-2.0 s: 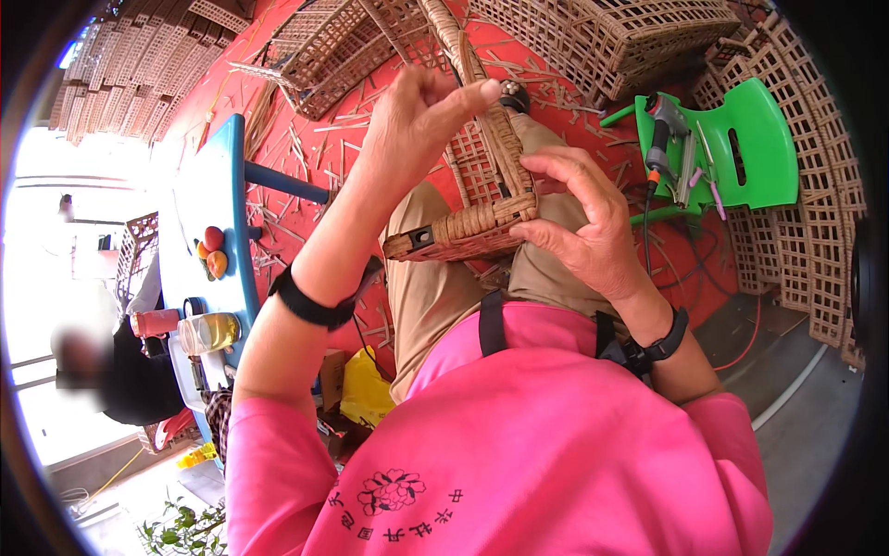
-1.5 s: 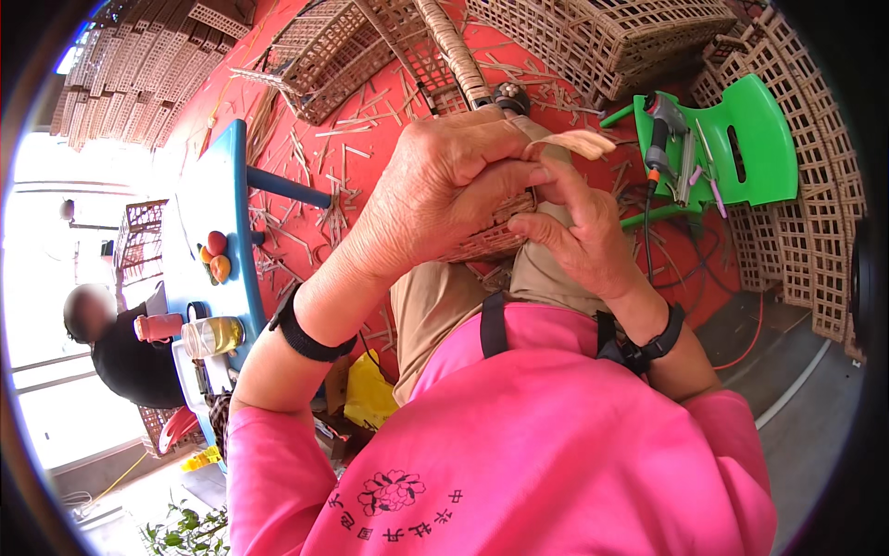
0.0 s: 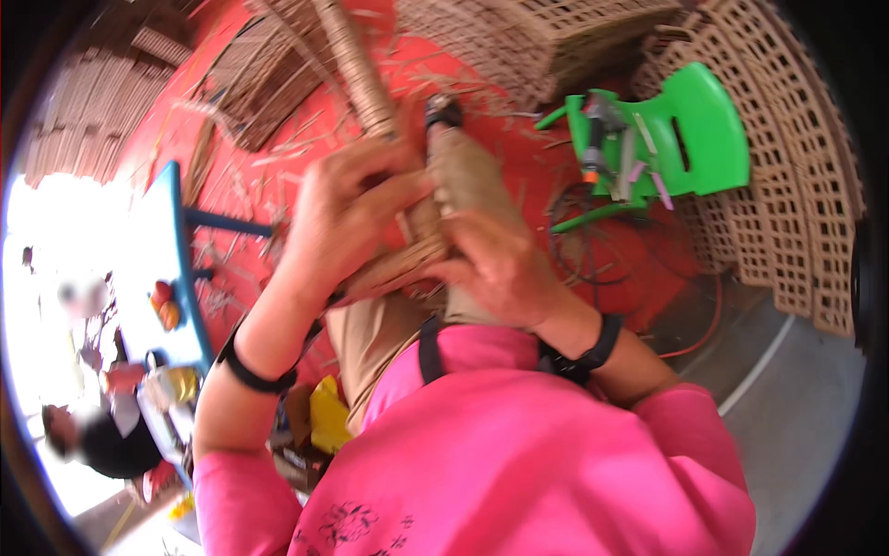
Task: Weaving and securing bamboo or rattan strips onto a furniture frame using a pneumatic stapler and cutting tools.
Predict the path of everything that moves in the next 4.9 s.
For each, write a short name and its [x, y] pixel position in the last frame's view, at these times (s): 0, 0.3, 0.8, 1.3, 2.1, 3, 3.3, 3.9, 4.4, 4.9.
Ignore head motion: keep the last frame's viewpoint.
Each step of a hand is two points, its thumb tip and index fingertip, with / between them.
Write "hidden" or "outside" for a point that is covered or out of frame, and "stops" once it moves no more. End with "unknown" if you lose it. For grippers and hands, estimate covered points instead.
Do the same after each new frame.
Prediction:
woven rattan furniture frame: [389, 139] [401, 125] [401, 148] [395, 163] [317, 170] [375, 154] [383, 149] [369, 155] stops
pink-handled cutters: [650, 178] [650, 178] [650, 178] [637, 177] [300, 314] [488, 265] [483, 252] [463, 260] [467, 266] [468, 269]
flat rattan strip: [413, 146] [381, 152] [375, 127] [361, 139] [345, 154] [397, 157] [385, 142] [383, 138] [388, 136] [394, 132]
left hand: [421, 190]/[406, 182] [409, 198]/[395, 198] [419, 202]/[401, 194] [414, 201]/[405, 180] [395, 326]/[368, 227] [410, 187]/[398, 182] [411, 192]/[399, 190] [411, 188]/[392, 187] [413, 186]/[393, 182] [414, 187]/[398, 178]
right hand: [434, 268]/[451, 237] [551, 174]/[554, 156] [639, 165]/[654, 181] [633, 175]/[649, 172] [552, 404]/[415, 191] [530, 300]/[490, 268] [515, 293]/[495, 282] [506, 304]/[497, 288] [509, 313]/[490, 266] [499, 321]/[483, 259]

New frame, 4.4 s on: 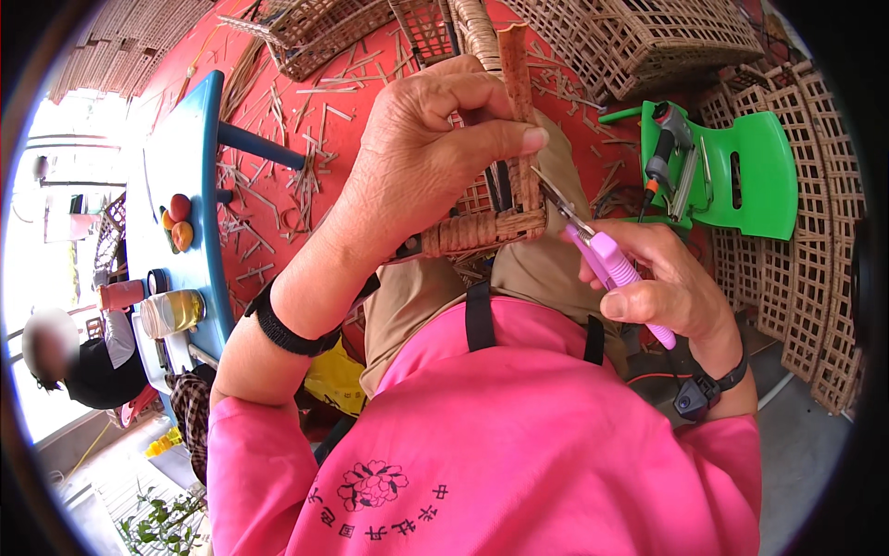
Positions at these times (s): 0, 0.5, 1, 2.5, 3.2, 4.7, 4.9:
woven rattan furniture frame: [489, 97] [491, 100] [494, 104] [540, 65] [529, 57] [472, 100] [416, 48]
pink-handled cutters: [594, 250] [591, 251] [596, 251] [689, 203] [682, 196] hidden hidden
long metal weaving tool: [706, 161] [706, 161] [706, 161] [706, 161] [704, 164] [708, 138] [631, 137]
left hand: [539, 146]/[513, 136] [542, 148]/[522, 133] [544, 146]/[526, 126] [495, 228]/[424, 116] [467, 214]/[419, 208] [506, 221]/[492, 189] [548, 201]/[528, 175]
right hand: [606, 307]/[576, 251] [591, 312]/[573, 241] [598, 318]/[582, 227] [677, 194]/[699, 203] [702, 182]/[702, 185] [705, 230]/[686, 194] [647, 199]/[627, 167]

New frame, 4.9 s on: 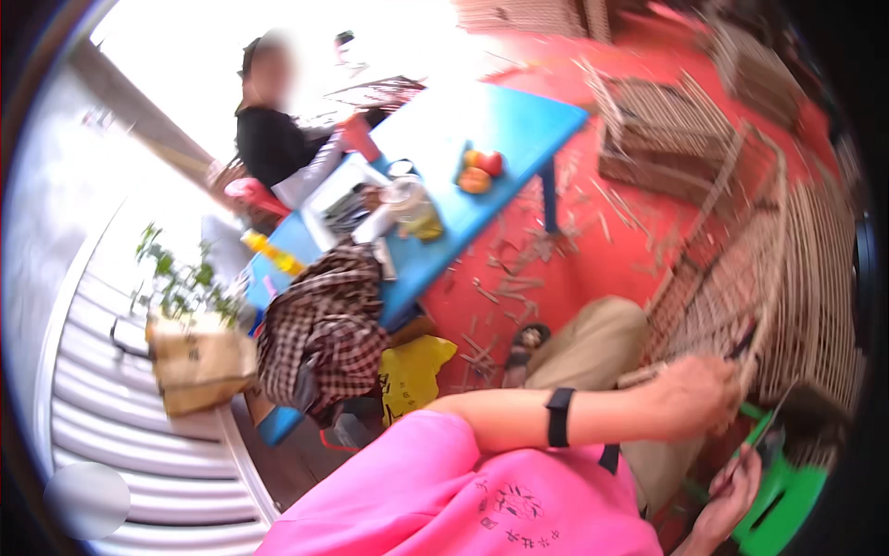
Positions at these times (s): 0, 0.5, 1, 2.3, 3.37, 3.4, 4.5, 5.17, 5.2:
woven rattan furniture frame: [729, 278] [730, 285] [729, 283] [720, 284] [715, 288] [714, 288] [712, 294] [711, 283] [711, 284]
long metal weaving tool: [761, 428] [725, 426] [726, 426] [734, 433] [746, 429] [746, 429] [770, 432] stops
left hand: [716, 426]/[720, 405] [722, 405]/[723, 393] [721, 405]/[718, 393] [727, 410]/[723, 399] [728, 412]/[723, 402] [728, 412]/[723, 402] [500, 192]/[449, 179] [492, 187]/[447, 175] [492, 187]/[448, 173]
right hand: [742, 467]/[747, 443] [734, 437]/[739, 414] [732, 430]/[736, 408] [731, 442]/[736, 420] [732, 445]/[737, 422] [732, 445]/[737, 422] [740, 456]/[741, 440] stops

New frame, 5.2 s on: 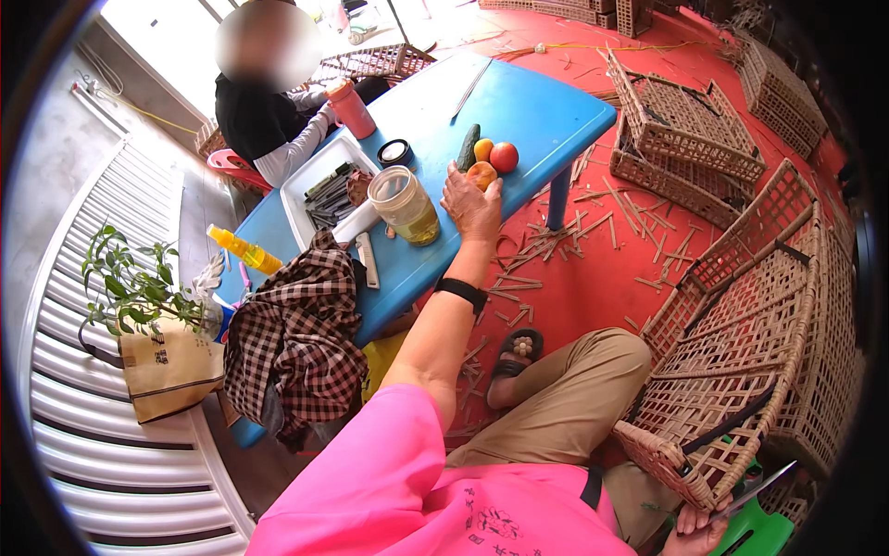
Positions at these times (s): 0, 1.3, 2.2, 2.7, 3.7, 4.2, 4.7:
woven rattan furniture frame: [733, 347] [734, 349] [732, 348] [731, 344] [722, 372] stops
long metal weaving tool: [753, 492] [755, 489] [752, 489] [752, 482] [727, 491] [716, 534] [711, 531]
left hand: [500, 182]/[449, 162] [490, 182]/[462, 176] [484, 191]/[444, 172] [543, 238]/[515, 205] [675, 422]/[666, 413] [681, 498]/[709, 471] [718, 488]/[732, 462]
right hand: [721, 519]/[725, 498] [722, 515]/[723, 497] [720, 516]/[721, 498] [719, 510]/[720, 492] [706, 525]/[709, 500] outside outside/[701, 555]

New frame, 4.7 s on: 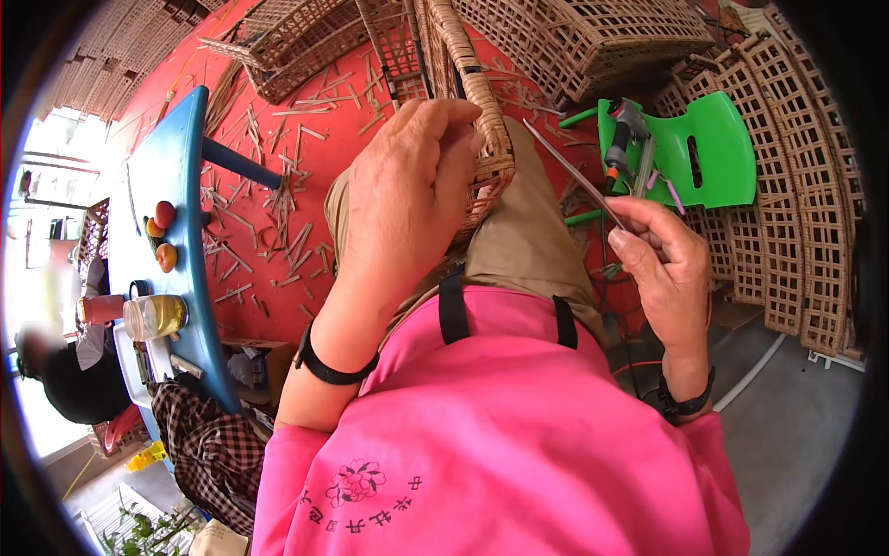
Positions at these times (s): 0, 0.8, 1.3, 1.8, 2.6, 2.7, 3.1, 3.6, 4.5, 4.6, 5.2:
woven rattan furniture frame: [451, 90] [451, 97] [457, 97] [458, 89] [446, 84] [441, 78] [432, 102] [422, 122] [430, 105] [430, 102] [427, 97]
long metal weaving tool: [576, 177] [569, 192] [553, 194] [538, 188] [520, 145] [521, 139] [523, 135] [528, 139] stops
left hand: [484, 150]/[463, 120] [486, 175]/[498, 168] [491, 182]/[502, 165] [489, 179]/[498, 160] [480, 144]/[483, 138] [473, 136]/[471, 130] [461, 107]/[462, 102] [452, 105]/[448, 93] [467, 126]/[434, 97] [486, 144]/[443, 110] [473, 156]/[453, 121]
right hand: [615, 232]/[611, 201] [622, 239]/[617, 214] [602, 256]/[596, 222] [576, 260]/[565, 211] [570, 197]/[569, 181] [573, 185]/[572, 175] [577, 170]/[577, 168] [574, 160]/[574, 161] [577, 155]/[565, 144] stops

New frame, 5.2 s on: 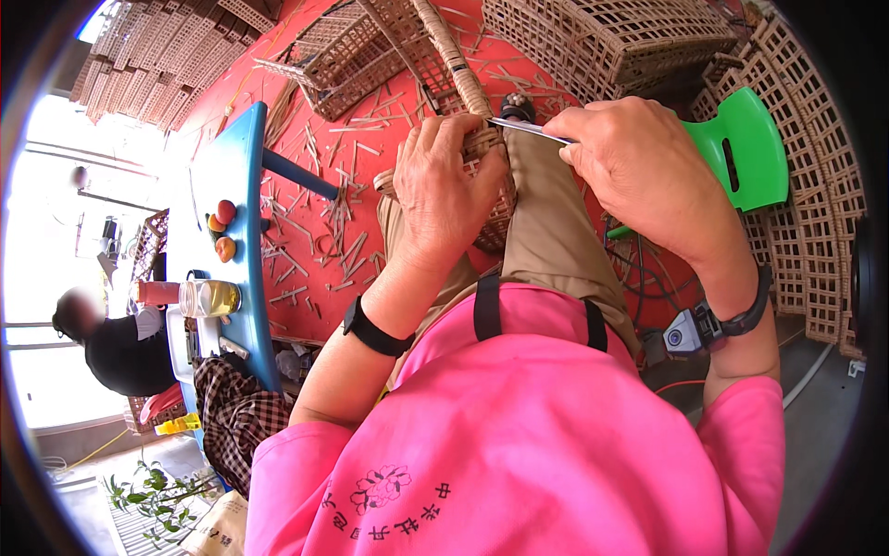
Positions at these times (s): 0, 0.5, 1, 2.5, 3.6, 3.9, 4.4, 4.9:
left hand: [493, 156]/[474, 125] [480, 161]/[476, 130] [493, 165]/[479, 131] [510, 164]/[472, 148] [527, 160]/[474, 150] [524, 157]/[475, 144] [521, 141]/[483, 143] [520, 140]/[481, 146]
right hand: [577, 145]/[564, 132] [579, 145]/[565, 132] [580, 150]/[569, 136] [591, 148]/[577, 133] [579, 158]/[570, 136] [579, 164]/[568, 143] [575, 154]/[567, 138] [568, 183]/[562, 159]

